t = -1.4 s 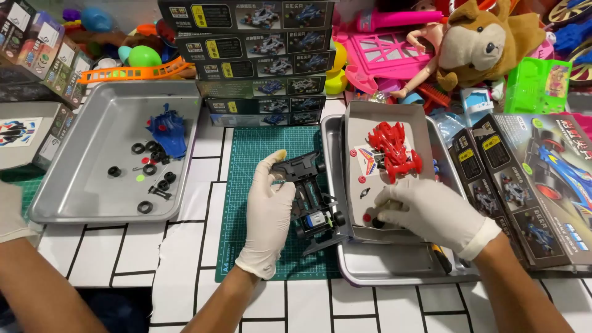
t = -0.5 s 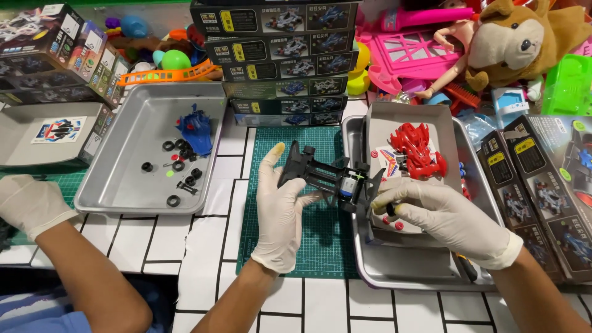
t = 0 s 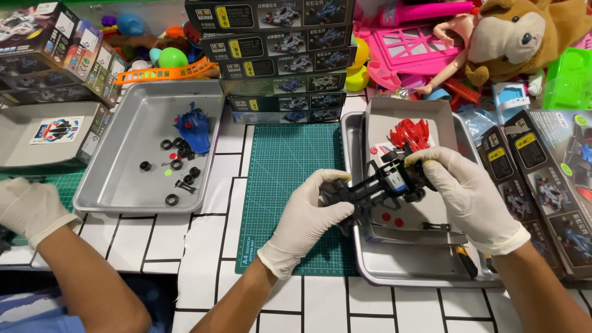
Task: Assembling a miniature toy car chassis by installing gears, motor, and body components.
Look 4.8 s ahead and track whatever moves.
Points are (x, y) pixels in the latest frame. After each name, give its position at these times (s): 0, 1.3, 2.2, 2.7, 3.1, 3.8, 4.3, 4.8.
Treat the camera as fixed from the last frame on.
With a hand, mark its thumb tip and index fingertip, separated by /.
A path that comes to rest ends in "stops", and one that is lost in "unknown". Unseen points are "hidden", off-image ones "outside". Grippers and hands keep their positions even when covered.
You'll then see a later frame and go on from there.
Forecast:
black toy car chassis: (372, 190) (345, 174) (347, 175) stops
left hand: (351, 207)/(352, 179) (344, 201)/(337, 170) (344, 201)/(338, 172) stops
right hand: (427, 163)/(410, 162) (374, 214)/(367, 195) (373, 214)/(368, 195) (374, 213)/(373, 200) (372, 213)/(371, 201) (373, 214)/(369, 201) (376, 214)/(369, 197) (375, 218)/(370, 200)

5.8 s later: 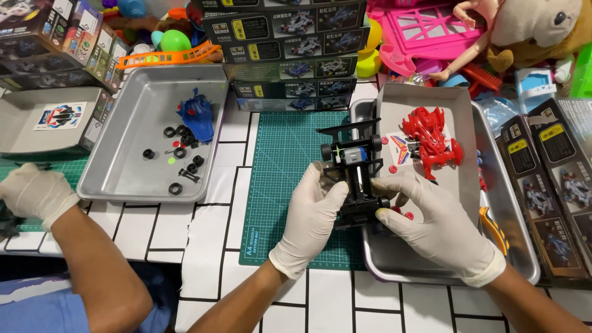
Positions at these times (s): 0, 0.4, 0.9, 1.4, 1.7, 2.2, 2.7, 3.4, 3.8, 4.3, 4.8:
black toy car chassis: (356, 176) (345, 168) (341, 165) (361, 181) (361, 183) (376, 181) (385, 185) (380, 206) (364, 193) (365, 196) (373, 206)
small black wheel hub: (384, 203) (375, 191) (371, 185) hidden hidden hidden hidden hidden hidden hidden hidden
left hand: (346, 181)/(347, 160) (336, 173)/(335, 163) (333, 172)/(329, 157) (363, 199)/(349, 172) (366, 199)/(354, 175) (313, 194)/(343, 152) (353, 191)/(365, 164) (377, 219)/(375, 162) (354, 201)/(336, 149) (353, 198)/(335, 147) (364, 209)/(351, 155)
right hand: (382, 214)/(376, 183) (390, 203)/(383, 174) (386, 208)/(385, 176) (363, 219)/(403, 151) (371, 217)/(403, 159) (394, 220)/(408, 149) (413, 198)/(430, 127) (405, 192)/(399, 159) (407, 193)/(400, 189) (408, 185)/(408, 150) (396, 195)/(402, 161)

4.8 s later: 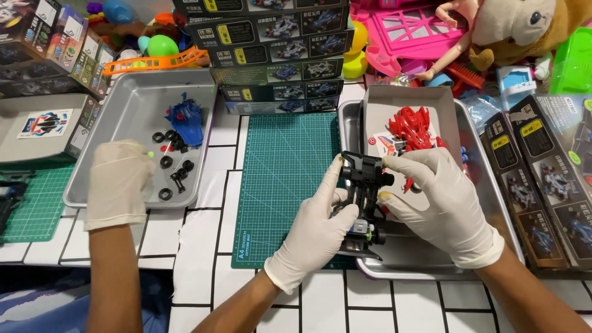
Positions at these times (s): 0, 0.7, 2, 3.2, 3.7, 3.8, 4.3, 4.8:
black toy car chassis: (362, 203) (361, 205) (350, 193) (358, 197) stops
black rubber tire: hidden hidden (420, 182) (385, 177) stops
left hand: (352, 206)/(339, 154) (357, 223)/(350, 159) (332, 193)/(322, 156) (339, 193)/(332, 155) (340, 194)/(332, 158) stops
right hand: (383, 191)/(387, 158) (377, 190)/(380, 175) (418, 191)/(422, 171) (385, 184)/(389, 168) (383, 182)/(385, 170) stops

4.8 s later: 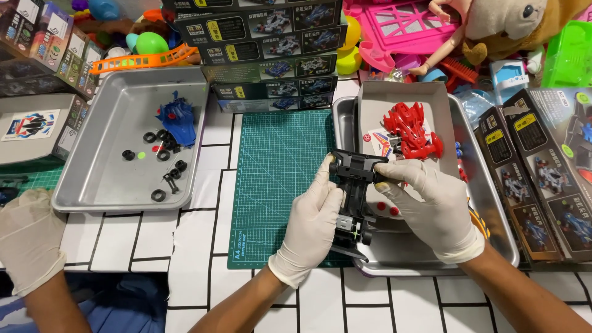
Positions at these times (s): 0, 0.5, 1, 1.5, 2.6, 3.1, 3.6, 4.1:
black toy car chassis: (353, 199) (354, 198) (335, 181) (327, 179) (307, 158) (362, 183) (371, 220) (314, 167)
black rubber tire: (379, 176) (379, 175) (353, 151) (346, 150) (308, 122) hidden hidden hidden
red toy car body shell: (412, 132) (412, 132) (412, 132) (384, 125) (393, 145) stops
left hand: (337, 194)/(328, 158) (336, 196)/(328, 158) (319, 184)/(303, 149) (314, 181)/(295, 149) (296, 163)/(289, 135) (321, 172)/(317, 141) (360, 240)/(379, 184) (314, 180)/(286, 129)
right hand: (379, 179)/(379, 168) (379, 181)/(379, 167) (402, 161)/(399, 147) (396, 148)/(402, 140) (366, 196)/(355, 199) (411, 141)/(394, 149) (387, 180)/(375, 178) (360, 200)/(349, 178)

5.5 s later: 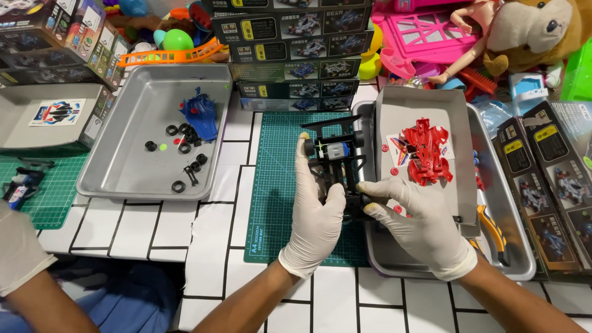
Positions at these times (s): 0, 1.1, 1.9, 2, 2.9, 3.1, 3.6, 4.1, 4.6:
black toy car chassis: (339, 169) (365, 158) (376, 171) (391, 173) (360, 161) (351, 161) (349, 167) (360, 176) (354, 169)
black rubber tire: hidden hidden hidden hidden (386, 132) (374, 130) (371, 134) (385, 151) (375, 143)
black rubber tire: (365, 198) (402, 167) (415, 158) (423, 148) (338, 131) (328, 133) (324, 140) (337, 150) (328, 146)
pair of blue and white batteries: hidden hidden hidden hidden hidden (471, 159) (474, 153) (477, 146) (481, 137)
left hand: (335, 187)/(300, 134) (368, 195)/(342, 136) (385, 212)/(375, 168) (387, 222)/(389, 191) (349, 178)/(353, 149) (342, 176)/(343, 152) (345, 180)/(345, 158) (365, 185)/(358, 158) (357, 187)/(355, 151)
right hand: (366, 205)/(362, 187) (401, 177)/(402, 157) (416, 161)/(410, 147) (429, 153)/(419, 137) (481, 165)/(464, 146) (513, 164)/(485, 124) (483, 168)/(467, 166) (471, 160)/(467, 162) (483, 136)/(482, 127)

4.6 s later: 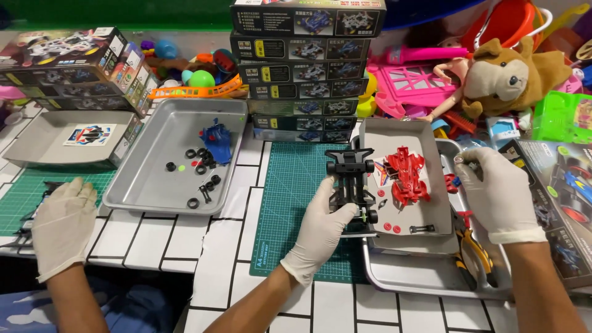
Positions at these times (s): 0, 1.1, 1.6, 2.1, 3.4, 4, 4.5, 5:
black toy car chassis: (352, 188) (352, 185) (353, 184) (351, 190) (357, 189) (362, 192) (360, 197) (359, 198)
black rubber tire: (330, 168) (334, 174) (333, 172) (331, 174) (340, 174) (350, 172) (343, 172) (343, 174)
pair of blue and white batteries: (459, 166) (370, 187) (387, 177) (365, 185) (358, 194) (366, 198) (357, 191) (356, 192)
left hand: (354, 203)/(353, 174) (357, 209)/(346, 168) (359, 206)/(352, 175) (355, 204)/(348, 178) (357, 205)/(360, 182) (358, 216)/(352, 178) (353, 201)/(359, 181) (358, 201)/(359, 185)
right hand: (461, 166)/(460, 158) (373, 184)/(370, 169) (395, 176)/(394, 155) (371, 189)/(372, 177) (366, 214)/(355, 200) (361, 208)/(362, 197) (372, 205)/(349, 190) (370, 208)/(351, 194)

